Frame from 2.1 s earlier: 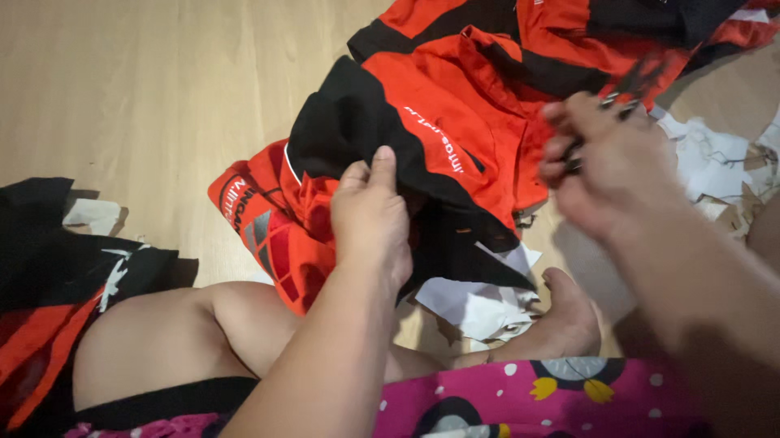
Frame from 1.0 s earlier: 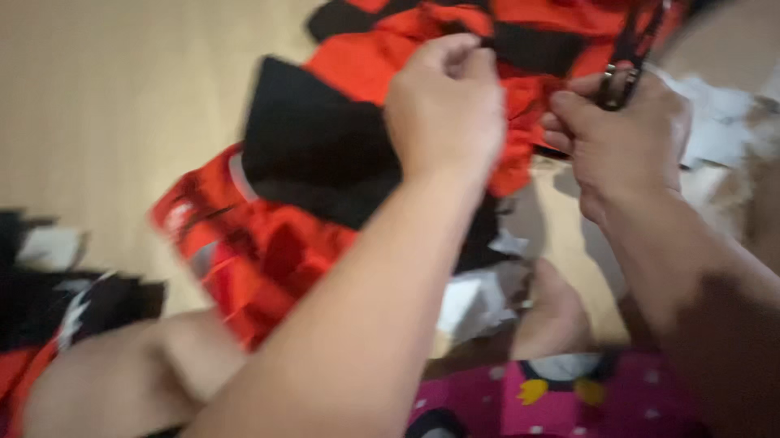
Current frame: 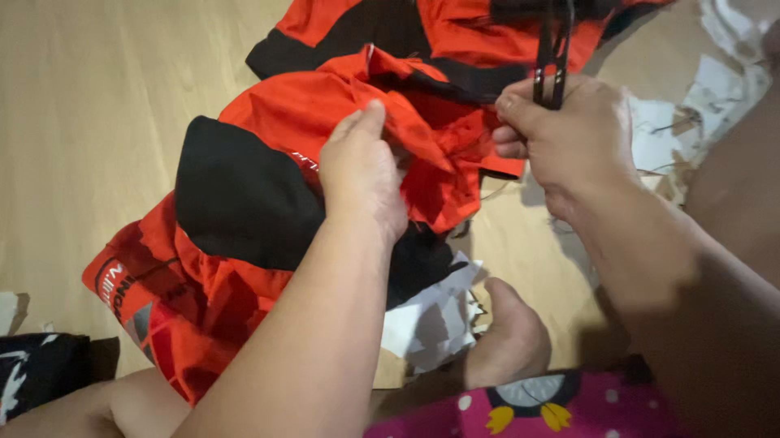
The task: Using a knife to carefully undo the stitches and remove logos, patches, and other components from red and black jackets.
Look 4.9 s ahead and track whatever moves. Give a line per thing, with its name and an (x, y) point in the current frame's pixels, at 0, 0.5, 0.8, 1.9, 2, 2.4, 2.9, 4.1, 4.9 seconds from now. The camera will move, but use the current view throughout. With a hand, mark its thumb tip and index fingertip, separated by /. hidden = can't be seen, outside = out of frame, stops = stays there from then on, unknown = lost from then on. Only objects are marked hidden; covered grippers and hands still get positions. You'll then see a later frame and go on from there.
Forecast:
red and black jacket: (299, 189) (348, 215) (348, 215) (323, 219) (322, 209) (310, 208) (302, 194) (332, 220) (281, 212)
black thread snips: (552, 61) (659, 85) outside (436, 197) (418, 206) (413, 103) (474, 82) (613, 130) (336, 137)
left hand: (378, 104)/(380, 116) (535, 155)/(542, 149) (723, 114)/(724, 136) (425, 256)/(393, 273) (417, 239)/(373, 268) (220, 189)/(225, 180) (206, 212)/(218, 197) (557, 198)/(550, 194) (285, 234)/(242, 192)
right hand: (497, 97)/(497, 99) (615, 111)/(619, 118) (763, 76)/(760, 69) (416, 224)/(419, 218) (403, 243)/(407, 240) (369, 157)/(377, 140) (419, 122)/(424, 116) (594, 149)/(596, 168) (295, 169)/(314, 194)

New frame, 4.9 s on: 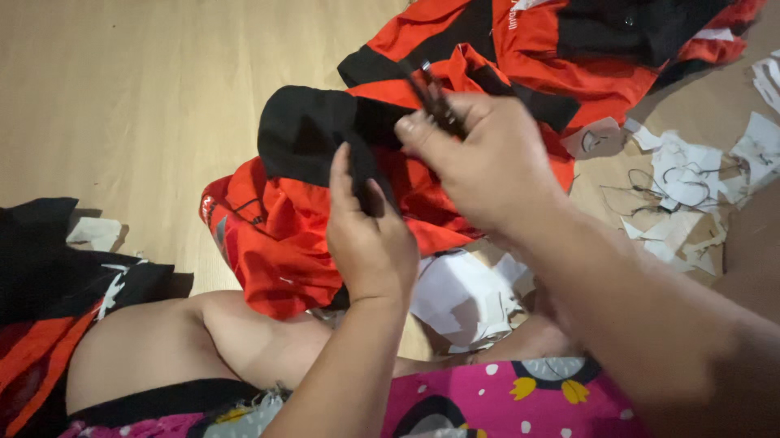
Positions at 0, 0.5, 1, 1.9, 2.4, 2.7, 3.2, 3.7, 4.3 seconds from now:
red and black jacket: (366, 170) (356, 167) (375, 174) (375, 176) (375, 173) (375, 174) (372, 174) (388, 171) (390, 178)
black thread snips: (436, 103) (457, 99) (562, 88) (536, 94) (477, 147) (473, 147) (490, 144) (480, 181) (510, 115)
left hand: (369, 185)/(343, 146) (461, 212)/(408, 147) (434, 136)/(420, 162) (463, 148)/(460, 149) (457, 145)/(461, 148) (462, 153)/(468, 155) (452, 148)/(455, 148) (398, 188)/(354, 174) (304, 159)/(311, 156)
right hand: (400, 123)/(408, 146) (434, 128)/(442, 140) (518, 110)/(526, 126) (503, 112)/(506, 135) (477, 145)/(484, 184) (478, 143)/(507, 194) (494, 142)/(497, 183) (456, 215)/(473, 164) (487, 118)/(494, 129)

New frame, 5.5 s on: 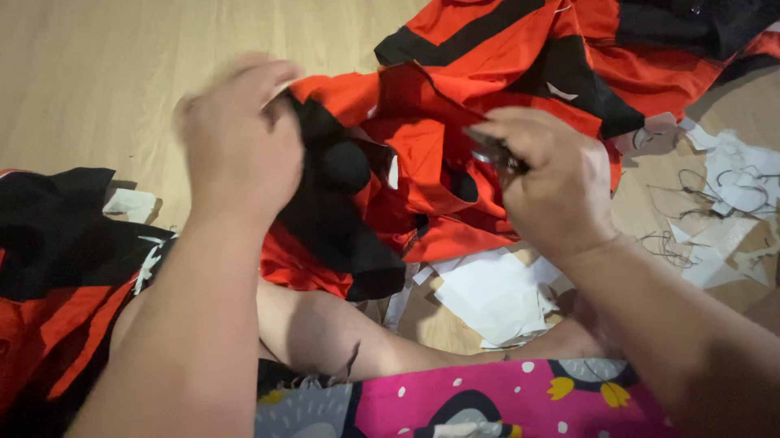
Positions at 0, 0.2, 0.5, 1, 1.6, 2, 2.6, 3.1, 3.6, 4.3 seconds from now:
red and black jacket: (408, 170) (414, 164) (423, 167) (418, 172) (421, 176) (409, 169) (409, 169) (417, 182) (375, 161) (357, 158)
black thread snips: (497, 155) (476, 213) (492, 217) (516, 194) (530, 148) (566, 117) outside (564, 201) (474, 119) (428, 154)
left hand: (282, 107)/(283, 64) (372, 76)/(388, 64) (381, 154)/(389, 150) (370, 129)/(376, 135) (403, 85)/(401, 118) (483, 95)/(484, 130) outside/(759, 91) (534, 243)/(510, 249) (340, 193)/(270, 95) (272, 103)/(282, 108)
right hand: (501, 143)/(477, 138) (499, 189)/(468, 184) (525, 213)/(493, 193) (514, 201)/(499, 189) (500, 164)/(485, 157) (520, 134)/(511, 130) outside (540, 216)/(536, 205) (472, 143)/(441, 132) (427, 172)/(400, 161)

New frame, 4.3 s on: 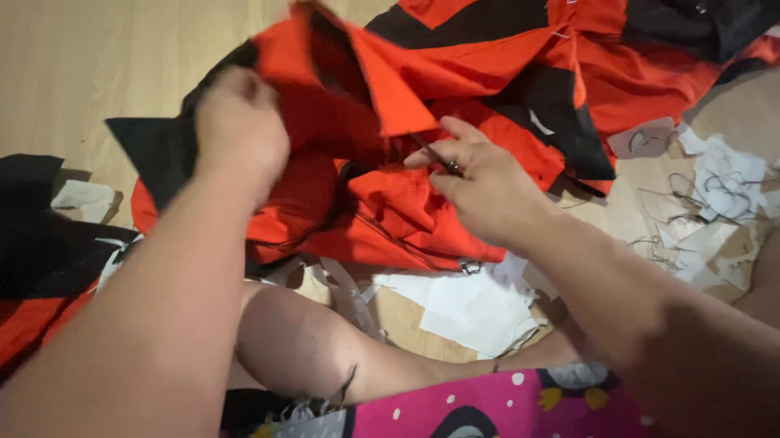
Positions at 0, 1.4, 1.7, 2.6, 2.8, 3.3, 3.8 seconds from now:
red and black jacket: (353, 152) (384, 174) (371, 159) (376, 166) (376, 166) (392, 167) (392, 186)
black thread snips: (439, 158) (568, 42) (644, 67) (542, 149) (545, 148) (596, 142) (609, 201)
left hand: (264, 92)/(275, 98) (496, 95)/(499, 97) (527, 97)/(511, 131) (504, 96)/(496, 113) (510, 99)/(501, 113) (532, 108)/(529, 131) (580, 205)/(602, 218)
right hand: (438, 178)/(408, 164) (506, 63)/(518, 88) (575, 85)/(591, 116) (541, 170)/(555, 139) (539, 170)/(555, 151) (593, 149)/(584, 145) (578, 218)/(570, 219)

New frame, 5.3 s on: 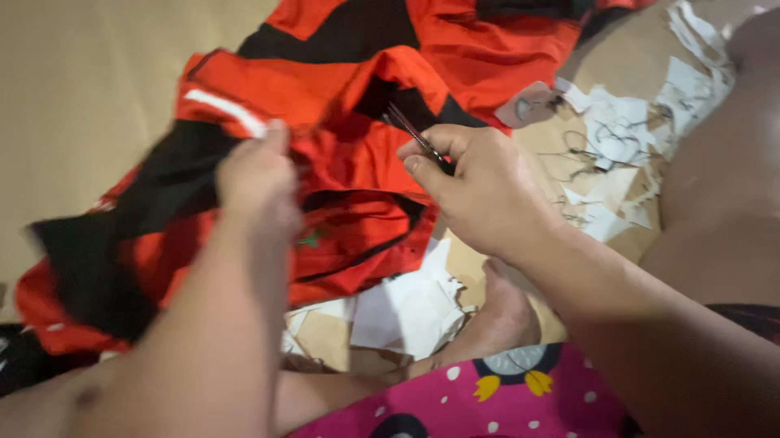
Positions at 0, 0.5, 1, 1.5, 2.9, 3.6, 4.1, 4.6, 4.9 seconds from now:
red and black jacket: (250, 195) (241, 211) (259, 203) (258, 208) (244, 218) (239, 218) (243, 218) (239, 221) (237, 224)
black thread snips: (423, 142) (389, 107) (400, 177) (364, 222) (337, 219) (338, 218) (345, 221) (327, 227) (341, 227)
left hand: (278, 121)/(285, 141) (317, 143)/(321, 185) (372, 150)/(381, 184) (316, 216)/(322, 227) (294, 236)/(309, 243) (295, 239)/(311, 243) (298, 245)/(317, 248) (297, 251)/(318, 257) (289, 249)/(312, 253)
right hand: (411, 155)/(406, 164) (361, 132)/(371, 152) (378, 178)/(392, 206) (353, 205)/(335, 226) (337, 240)/(345, 202) (334, 239)/(341, 208) (345, 241)/(351, 210) (334, 246)/(338, 212) (342, 245)/(345, 211)

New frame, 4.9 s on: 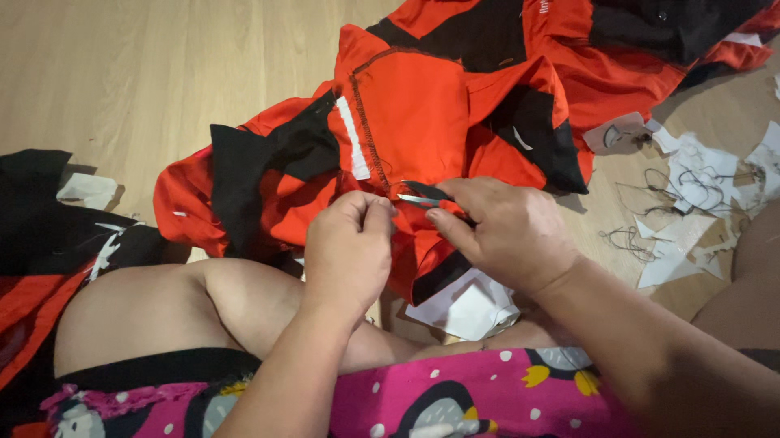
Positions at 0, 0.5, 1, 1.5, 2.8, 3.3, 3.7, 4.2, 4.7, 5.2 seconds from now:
black thread snips: (429, 198) (411, 191) (416, 182) (424, 191) (447, 119) (476, 104) (445, 135) (500, 137) (530, 127) (773, 181)
left hand: (386, 204)/(400, 214) (391, 205)/(401, 215) (400, 196)/(407, 208) (357, 194)/(377, 203) (397, 131)/(393, 135) (408, 141)/(413, 142) (415, 163)/(423, 169) (405, 120)/(415, 132) (499, 173)/(505, 191) (646, 200)/(642, 153)
right hand: (428, 213)/(435, 186) (415, 207)/(421, 183) (427, 197)/(433, 185) (423, 208)/(433, 188) (430, 135)/(431, 126) (451, 116)/(455, 136) (426, 134)/(441, 154) (471, 118)/(463, 137) (503, 145)/(504, 163) (709, 170)/outside

